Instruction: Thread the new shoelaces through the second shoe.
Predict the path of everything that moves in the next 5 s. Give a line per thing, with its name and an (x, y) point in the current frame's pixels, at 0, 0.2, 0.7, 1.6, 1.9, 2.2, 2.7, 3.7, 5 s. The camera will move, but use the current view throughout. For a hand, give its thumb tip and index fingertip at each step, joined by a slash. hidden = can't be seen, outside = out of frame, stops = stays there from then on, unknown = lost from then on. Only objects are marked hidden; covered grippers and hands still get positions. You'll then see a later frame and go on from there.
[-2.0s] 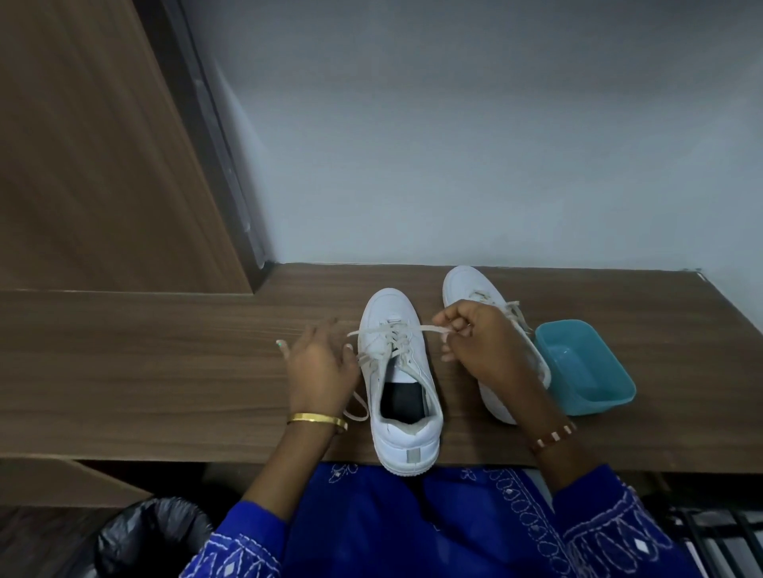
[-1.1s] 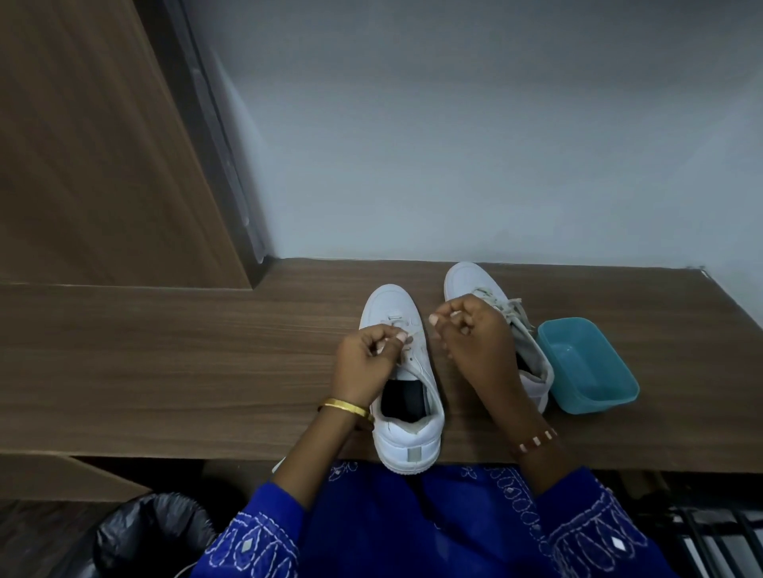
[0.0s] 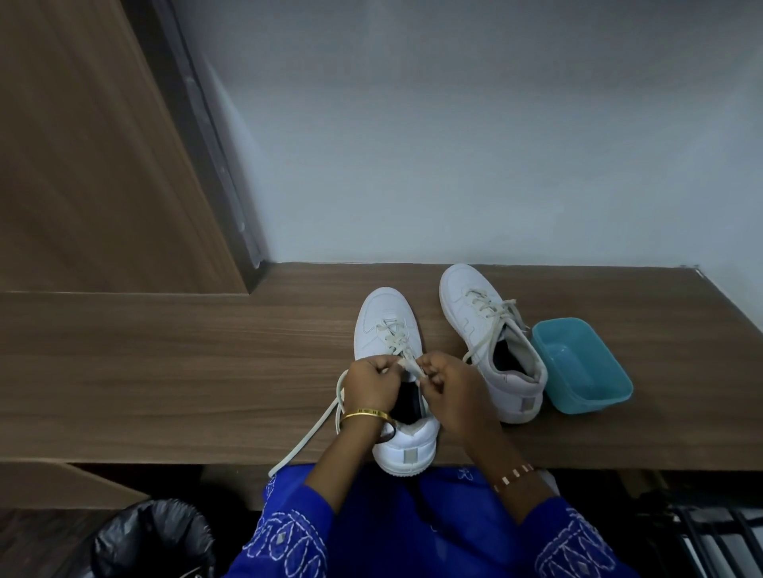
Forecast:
left hand: (400, 365)/(409, 361) (401, 363)/(406, 358) (396, 353)/(396, 349) (385, 387)/(370, 371) (382, 381)/(366, 361) (382, 379)/(359, 356) (379, 375)/(370, 362) (365, 363)/(354, 392) (376, 351)/(385, 354)
right hand: (420, 374)/(413, 365) (421, 374)/(413, 367) (424, 351)/(420, 354) (424, 348)/(420, 353) (527, 293)/(523, 291) (426, 356)/(420, 357) (438, 345)/(430, 325) (420, 360)/(421, 355) (422, 361)/(423, 370)

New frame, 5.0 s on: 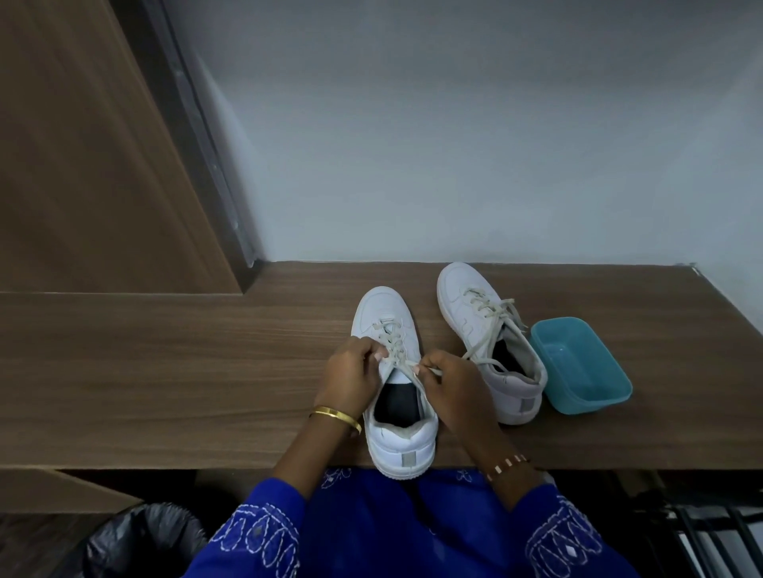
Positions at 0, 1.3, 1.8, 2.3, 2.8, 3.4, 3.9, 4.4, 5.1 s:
left hand: (373, 353)/(382, 355) (347, 330)/(348, 343) (388, 354)/(396, 344) (379, 355)/(383, 357) (392, 365)/(392, 346) (377, 368)/(378, 344) (381, 366)/(384, 342) (382, 358)/(383, 355) (384, 357)/(386, 356)
right hand: (421, 363)/(422, 371) (430, 357)/(442, 375) (398, 355)/(402, 355) (400, 359)/(404, 361) (397, 360)/(401, 354) (415, 361)/(399, 348) (401, 353)/(400, 350) (396, 364)/(390, 357) (384, 340)/(379, 337)

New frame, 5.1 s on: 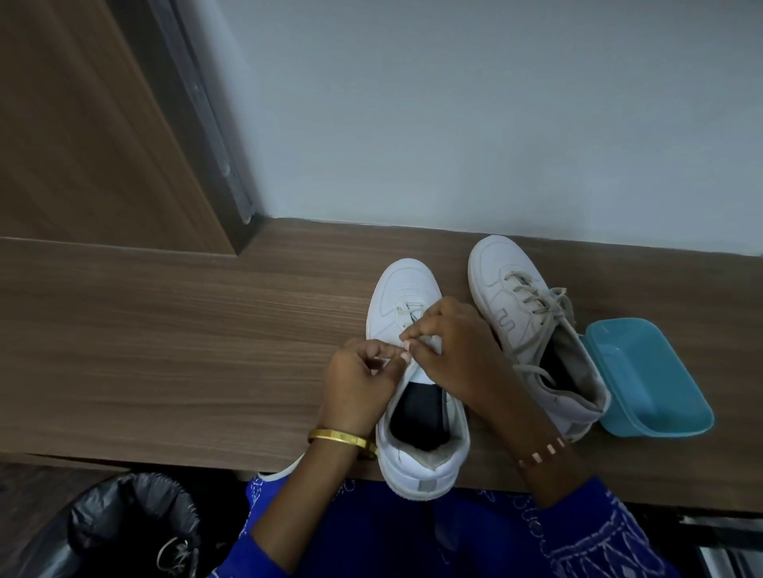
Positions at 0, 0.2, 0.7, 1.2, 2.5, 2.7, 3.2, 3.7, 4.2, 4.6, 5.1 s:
left hand: (404, 355)/(407, 355) (404, 358)/(407, 355) (405, 356)/(407, 353) (410, 349)/(410, 349) (397, 342)/(411, 345) (409, 335)/(410, 356) (374, 325)/(374, 364) (230, 307)/(249, 313) (190, 321)/(194, 297) (353, 341)/(346, 333) (388, 355)/(384, 362)
right hand: (406, 336)/(400, 330) (404, 333)/(401, 336) (409, 332)/(402, 338) (423, 274)/(430, 302) (428, 350)/(424, 358) (412, 358)/(418, 358) (416, 364)/(420, 349) (418, 364)/(423, 350) (420, 368)/(427, 354) (450, 367)/(452, 385) (484, 354)/(481, 366)

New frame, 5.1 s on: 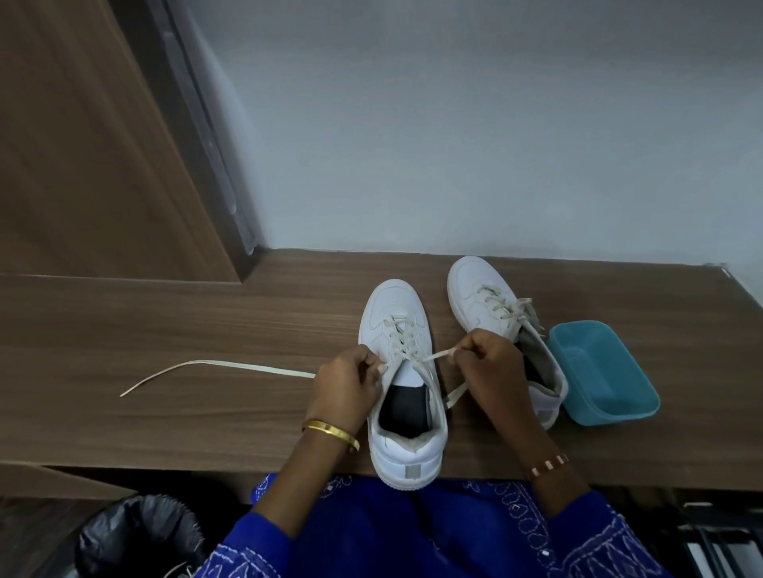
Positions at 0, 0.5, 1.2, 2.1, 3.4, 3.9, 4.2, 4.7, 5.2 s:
white shoelace: (403, 353) (404, 352) (403, 352) (406, 352) (402, 340) (409, 332) (404, 330) (398, 315) (407, 318)
left hand: (377, 359)/(373, 366) (379, 360)/(365, 402) (394, 352)/(390, 366) (369, 273)/(391, 286) (407, 300)/(418, 296) (392, 295)/(405, 297) (393, 286)/(408, 278) (392, 295)/(397, 286) (405, 290)/(413, 278)
right hand: (458, 353)/(456, 363) (449, 341)/(459, 346) (434, 346)/(435, 370) (463, 248)/(454, 253) (416, 336)/(429, 354) (410, 301)/(399, 310) (412, 279)/(414, 291) (536, 230)/(549, 236) (435, 260)/(427, 268)

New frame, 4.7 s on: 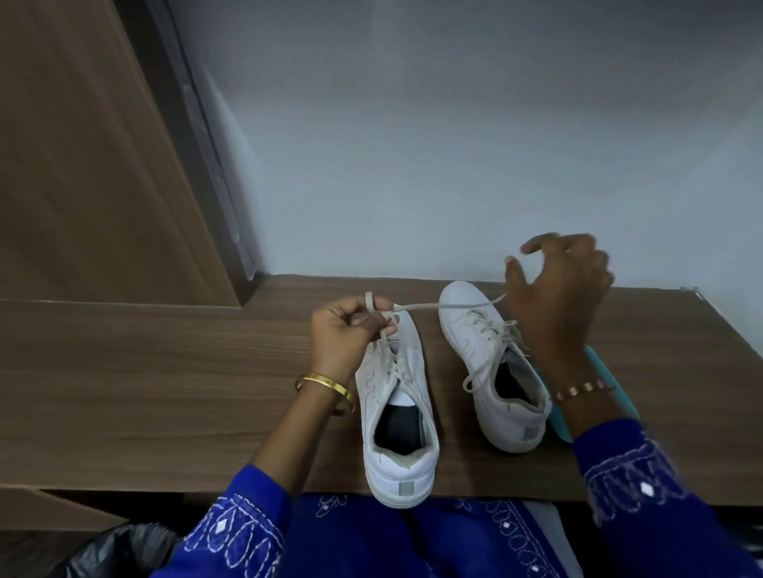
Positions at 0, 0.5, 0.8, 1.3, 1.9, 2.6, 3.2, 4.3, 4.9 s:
white shoelace: (391, 336) (399, 339) (400, 349) (397, 377) (396, 380) (397, 378) (401, 368) (407, 340) (411, 340)
left hand: (385, 317)/(390, 309) (397, 313)/(405, 302) (350, 316)/(359, 320) (317, 342)/(329, 356) (384, 391)/(380, 378) (367, 366)/(348, 400) (372, 297)/(389, 290) (420, 313)/(437, 331) (417, 313)/(416, 344)
right hand: (515, 258)/(526, 264) (424, 285)/(417, 292) (460, 301)/(460, 314) (477, 336)/(472, 350) (420, 382)/(422, 389) (417, 367)/(437, 399) (430, 304)/(434, 310) (413, 276)/(410, 288) (425, 304)/(422, 313)

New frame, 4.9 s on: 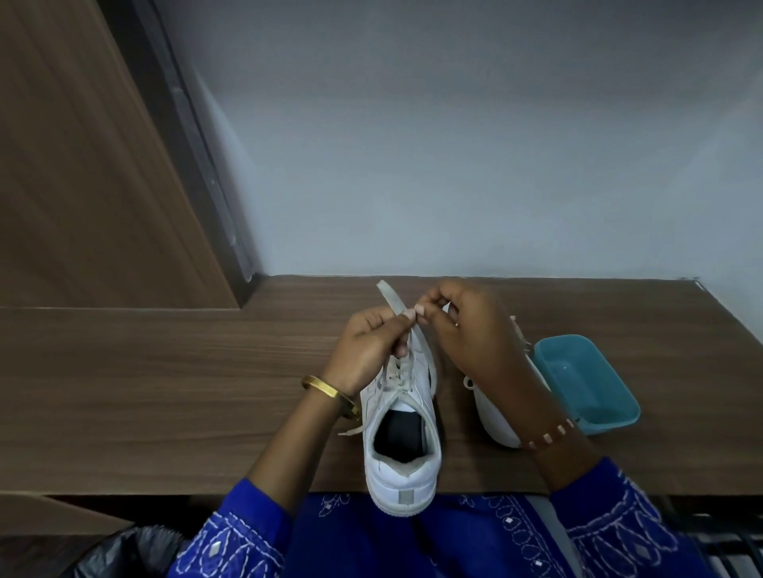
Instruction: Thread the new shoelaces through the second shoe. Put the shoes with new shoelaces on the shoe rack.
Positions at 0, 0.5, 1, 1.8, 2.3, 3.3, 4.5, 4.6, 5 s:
white sneaker: (399, 410) (399, 410) (399, 410) (399, 410) (399, 410) (399, 428) (397, 417) (396, 421) (396, 414)
white sneaker: (496, 387) (496, 387) (496, 387) (496, 387) (496, 387) (491, 366) (468, 410) stops
white shoelace: (408, 337) (395, 351) (396, 360) (396, 355) (398, 379) (397, 387) stops
left hand: (413, 310)/(413, 341) (396, 321)/(413, 340) (400, 338)/(415, 346) (393, 336)/(396, 322) (319, 406)/(334, 410) (429, 427)/(408, 437) (437, 455)/(412, 433) (431, 459)/(407, 433) (427, 461)/(413, 440)
right hand: (421, 301)/(419, 311) (418, 336)/(413, 343) (431, 307)/(420, 304) (416, 340)/(413, 351) (477, 364)/(486, 387) (491, 397)/(497, 388) (444, 454)/(448, 433) (449, 459)/(451, 429) (451, 449)/(445, 441)

